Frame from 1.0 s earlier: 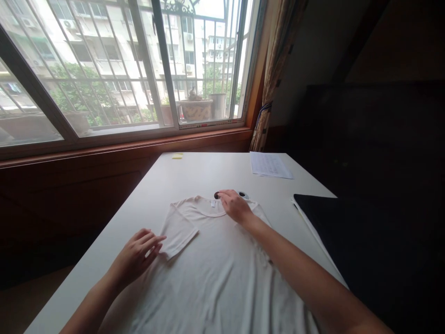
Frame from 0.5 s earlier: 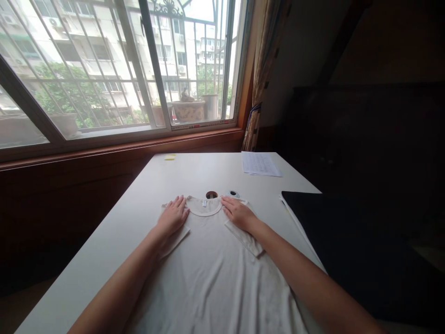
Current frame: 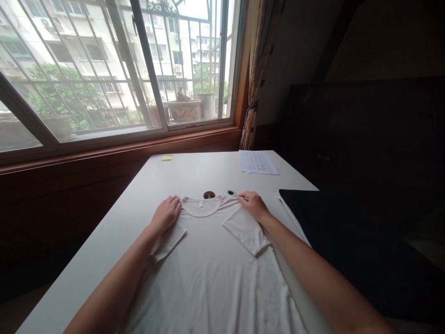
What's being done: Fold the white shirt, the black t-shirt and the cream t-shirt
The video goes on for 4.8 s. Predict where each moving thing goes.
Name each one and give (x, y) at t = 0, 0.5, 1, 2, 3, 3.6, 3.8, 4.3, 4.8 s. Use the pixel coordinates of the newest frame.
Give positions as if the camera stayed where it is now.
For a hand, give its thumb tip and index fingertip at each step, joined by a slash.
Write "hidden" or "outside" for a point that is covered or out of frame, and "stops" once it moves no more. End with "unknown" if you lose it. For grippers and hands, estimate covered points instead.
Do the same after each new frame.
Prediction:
left hand: (180, 206)/(181, 200) (182, 198)/(180, 200) (181, 195)/(180, 197) (182, 192)/(182, 186) (183, 191)/(182, 183) (185, 228)/(186, 213) (186, 228)/(186, 213) (187, 220)/(188, 206) (191, 207)/(191, 196)
right hand: (239, 197)/(236, 198) (221, 198)/(224, 197) (223, 194)/(226, 193) (223, 189)/(228, 186) (240, 186)/(237, 188) (234, 223)/(234, 208) (233, 224)/(235, 208) (234, 211)/(233, 197) (233, 200)/(233, 189)

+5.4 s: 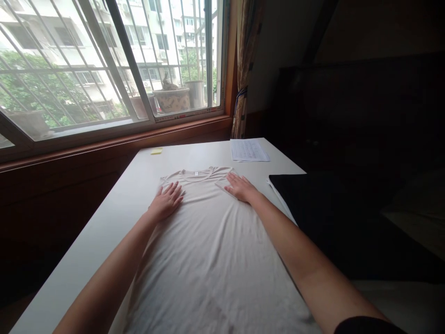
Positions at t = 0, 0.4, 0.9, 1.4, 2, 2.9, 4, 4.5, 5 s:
cream t-shirt: (207, 243) (206, 248) (207, 251) (202, 248) (199, 249) (202, 244) (188, 247) (196, 246) (193, 253)
left hand: (183, 198)/(184, 187) (184, 225)/(185, 209) (182, 227)/(185, 212) (168, 243)/(171, 225) (151, 276)/(158, 252) (160, 183)/(156, 178) (106, 208)/(100, 205) (89, 250)/(87, 241) (102, 238)/(107, 224)
right hand: (225, 187)/(227, 176) (220, 205)/(221, 191) (224, 215)/(223, 200) (216, 215)/(214, 199) (217, 216)/(215, 201) (287, 278)/(279, 253) (270, 240)/(262, 221) (261, 196)/(255, 183) (255, 194)/(258, 180)

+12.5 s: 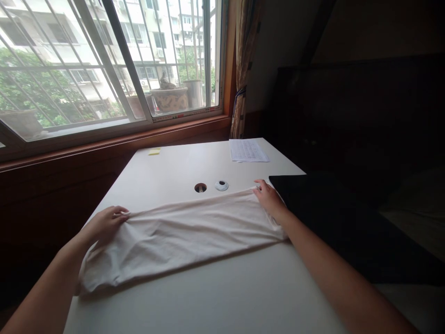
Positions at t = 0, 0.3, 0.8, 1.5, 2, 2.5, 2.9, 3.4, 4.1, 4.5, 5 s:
cream t-shirt: (189, 236) (190, 236) (182, 236) (167, 238) (169, 234) (170, 232) (170, 232) (174, 227) (176, 226) (182, 230) (181, 234)
left hand: (128, 215)/(126, 213) (156, 215)/(160, 204) (162, 222)/(165, 207) (223, 191)/(224, 189) (241, 187)/(241, 187) (240, 183)/(240, 184) (240, 183)/(239, 182) (246, 198)/(249, 193) (242, 197)/(246, 186) (166, 202)/(167, 193) (137, 214)/(136, 206)
right hand: (255, 190)/(254, 183) (255, 189)/(253, 179) (257, 204)/(258, 198) (269, 226)/(274, 221) (274, 226)/(275, 228) (280, 219)/(281, 224) (278, 221)/(280, 225) (265, 232)/(258, 228) (270, 227)/(272, 234) (273, 225)/(267, 229) (222, 201)/(222, 191)

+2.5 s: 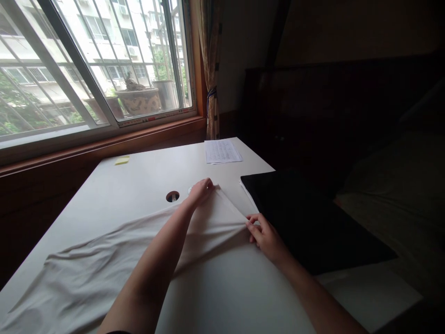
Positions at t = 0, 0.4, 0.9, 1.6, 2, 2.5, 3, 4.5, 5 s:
cream t-shirt: (132, 255) (133, 255) (136, 249) (139, 247) (147, 250) (151, 252) (153, 252) (166, 292) (153, 303)
left hand: (213, 187)/(213, 188) (213, 187)/(212, 185) (218, 202)/(221, 197) (214, 202)/(218, 190) (131, 219)/(133, 208) (96, 238)/(97, 227) (90, 239)/(93, 230) (32, 324)/(43, 289) (53, 305)/(64, 290)
right hand: (248, 222)/(250, 227) (248, 223)/(250, 227) (234, 238)/(228, 234) (240, 232)/(242, 239) (241, 230)/(237, 234) (194, 210)/(194, 198) (205, 198)/(209, 186) (224, 222)/(224, 208) (158, 252)/(152, 241)

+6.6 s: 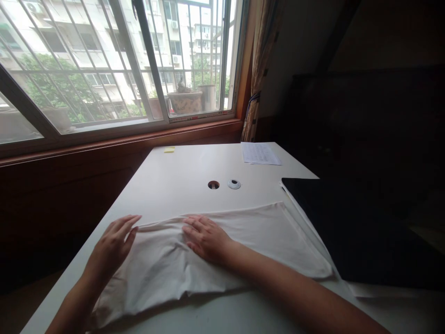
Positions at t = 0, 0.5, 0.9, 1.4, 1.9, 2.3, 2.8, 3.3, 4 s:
cream t-shirt: (205, 260) (207, 258) (204, 256) (205, 249) (207, 240) (209, 240) stops
left hand: (139, 231)/(142, 217) (160, 237)/(164, 219) (154, 227)/(157, 212) (196, 234)/(198, 216) (184, 222)/(189, 207) (181, 225)/(183, 207) (164, 216)/(164, 203) stops
right hand: (188, 243)/(182, 230) (211, 247)/(204, 225) (248, 232)/(242, 215) (261, 218)/(258, 205) (263, 216)/(264, 204) (263, 217)/(264, 203) (266, 213)/(267, 201) (269, 213)/(267, 202) (270, 215)/(268, 202)

